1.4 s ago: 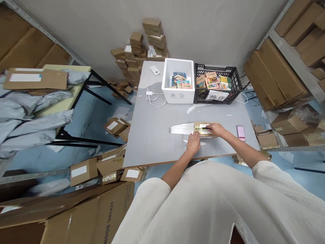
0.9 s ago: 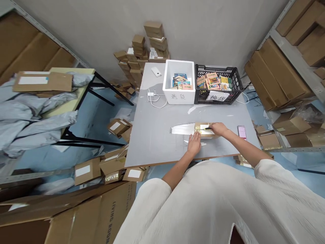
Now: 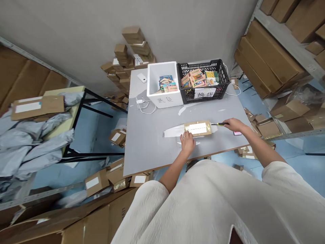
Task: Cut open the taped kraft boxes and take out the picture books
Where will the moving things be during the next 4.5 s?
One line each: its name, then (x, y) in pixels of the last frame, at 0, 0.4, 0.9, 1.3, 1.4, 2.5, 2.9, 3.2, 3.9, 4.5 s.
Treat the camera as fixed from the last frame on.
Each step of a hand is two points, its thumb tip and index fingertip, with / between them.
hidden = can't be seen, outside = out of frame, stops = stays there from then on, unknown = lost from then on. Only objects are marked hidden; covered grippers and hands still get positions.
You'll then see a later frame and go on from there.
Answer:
black and yellow utility knife: (221, 124) (219, 130) (217, 126) (216, 127) (221, 131) (218, 130) (216, 128) (219, 122) (206, 128) (210, 124)
left hand: (193, 140)/(193, 133) (204, 135)/(204, 128) (203, 136)/(203, 129) (203, 135)/(203, 129) (203, 135)/(203, 129) (202, 128)/(203, 122) (201, 129)/(203, 122) (204, 131)/(203, 125) (191, 132)/(191, 126) (196, 137)/(199, 123)
right hand: (224, 125)/(223, 125) (221, 131)/(219, 131) (219, 127)/(216, 126) (218, 129)/(217, 131) (219, 131)/(220, 134) (220, 132)/(216, 128) (218, 130)/(216, 126) (220, 125)/(219, 121) (206, 130)/(206, 129) (209, 126)/(210, 127)

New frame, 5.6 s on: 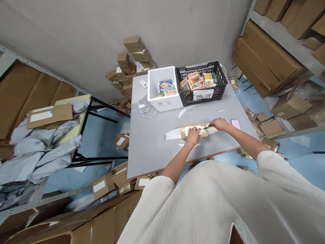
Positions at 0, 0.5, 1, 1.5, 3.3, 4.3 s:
black and yellow utility knife: (210, 126) (220, 131) (213, 130) (213, 131) (214, 134) (208, 122)
left hand: (200, 138)/(200, 130) (200, 134)/(199, 125) (196, 130)/(199, 124) (197, 129)/(199, 123) (192, 137)/(189, 130) (190, 135)/(189, 130)
right hand: (211, 127)/(211, 127) (216, 132)/(219, 133) (215, 132)/(211, 129) (214, 133)/(211, 130) (210, 130)/(212, 131) (209, 124)/(207, 122)

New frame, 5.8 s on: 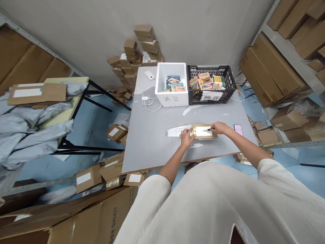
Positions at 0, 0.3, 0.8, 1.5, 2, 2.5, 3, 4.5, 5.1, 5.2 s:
black and yellow utility knife: (210, 129) (220, 129) (226, 132) (224, 132) (220, 130) (222, 133) (224, 135) (221, 134) (227, 128) (224, 127)
left hand: (195, 135)/(193, 129) (194, 135)/(193, 128) (203, 137)/(204, 130) (209, 140)/(209, 132) (209, 140)/(210, 133) (209, 141)/(209, 133) (209, 140)/(209, 133) (207, 129)/(208, 124) stops
right hand: (210, 130)/(211, 132) (220, 130)/(221, 132) (228, 132)/(229, 136) (225, 133)/(223, 133) (222, 130)/(220, 130) (224, 134)/(223, 137) (223, 135)/(223, 138) (222, 136)/(219, 132) (227, 131)/(226, 126) (225, 130)/(224, 125)

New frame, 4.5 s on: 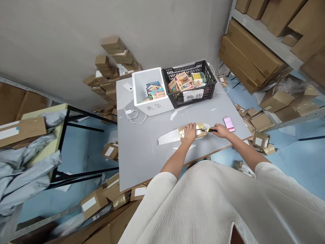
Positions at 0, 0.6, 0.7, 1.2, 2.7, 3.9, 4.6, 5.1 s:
small taped kraft box: (193, 131) (193, 132) (192, 132) (192, 132) (191, 128) (186, 132) stops
black and yellow utility knife: (211, 130) (216, 123) (212, 123) (197, 124) (209, 128) (205, 129) (211, 133) (206, 130)
left hand: (196, 129)/(196, 123) (195, 131)/(195, 124) (196, 132)/(195, 124) (190, 139)/(187, 131) (190, 139)/(194, 125) (193, 137)/(194, 131) (193, 136)/(195, 128) (189, 131)/(191, 124)
right hand: (213, 132)/(209, 129) (216, 126)/(215, 121) (214, 125)/(213, 121) (198, 127)/(198, 124) (204, 123)/(206, 125) (206, 130)/(205, 131) (207, 133)/(209, 134) (208, 131)/(204, 129)

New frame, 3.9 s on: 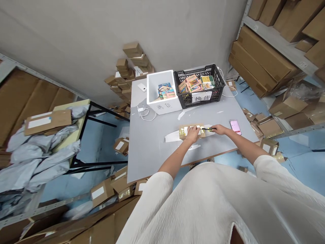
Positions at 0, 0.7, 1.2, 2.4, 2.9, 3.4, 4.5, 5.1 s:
black and yellow utility knife: (211, 129) (217, 134) (212, 130) (217, 129) (219, 129) (221, 131) stops
left hand: (198, 137)/(200, 131) (199, 136)/(201, 128) (195, 131)/(198, 125) (187, 137)/(187, 130) (185, 140)/(182, 134) (187, 137)/(179, 128) (188, 145)/(191, 139) (185, 144)/(181, 136)
right hand: (212, 131)/(211, 132) (213, 134)/(215, 136) (213, 132)/(210, 130) (218, 133)/(219, 131) (219, 134)/(221, 131) (206, 130)/(204, 126) (200, 131)/(200, 124) (208, 129)/(207, 120)

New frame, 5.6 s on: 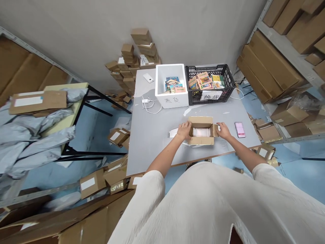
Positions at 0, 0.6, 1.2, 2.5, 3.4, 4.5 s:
small taped kraft box: (202, 131) (202, 132) (201, 132) (199, 133) (196, 128) (171, 122)
pink wrapped picture book pack: (202, 132) hidden hidden (217, 127) stops
left hand: (194, 138)/(192, 123) (193, 141)/(194, 124) (193, 141)/(194, 124) (191, 142)/(190, 125) (192, 138)/(191, 134) (164, 133)/(167, 127)
right hand: (217, 130)/(216, 123) (199, 137)/(194, 135) (197, 136)/(194, 136) (218, 129)/(220, 125) (207, 133)/(205, 127) (190, 129)/(188, 124)

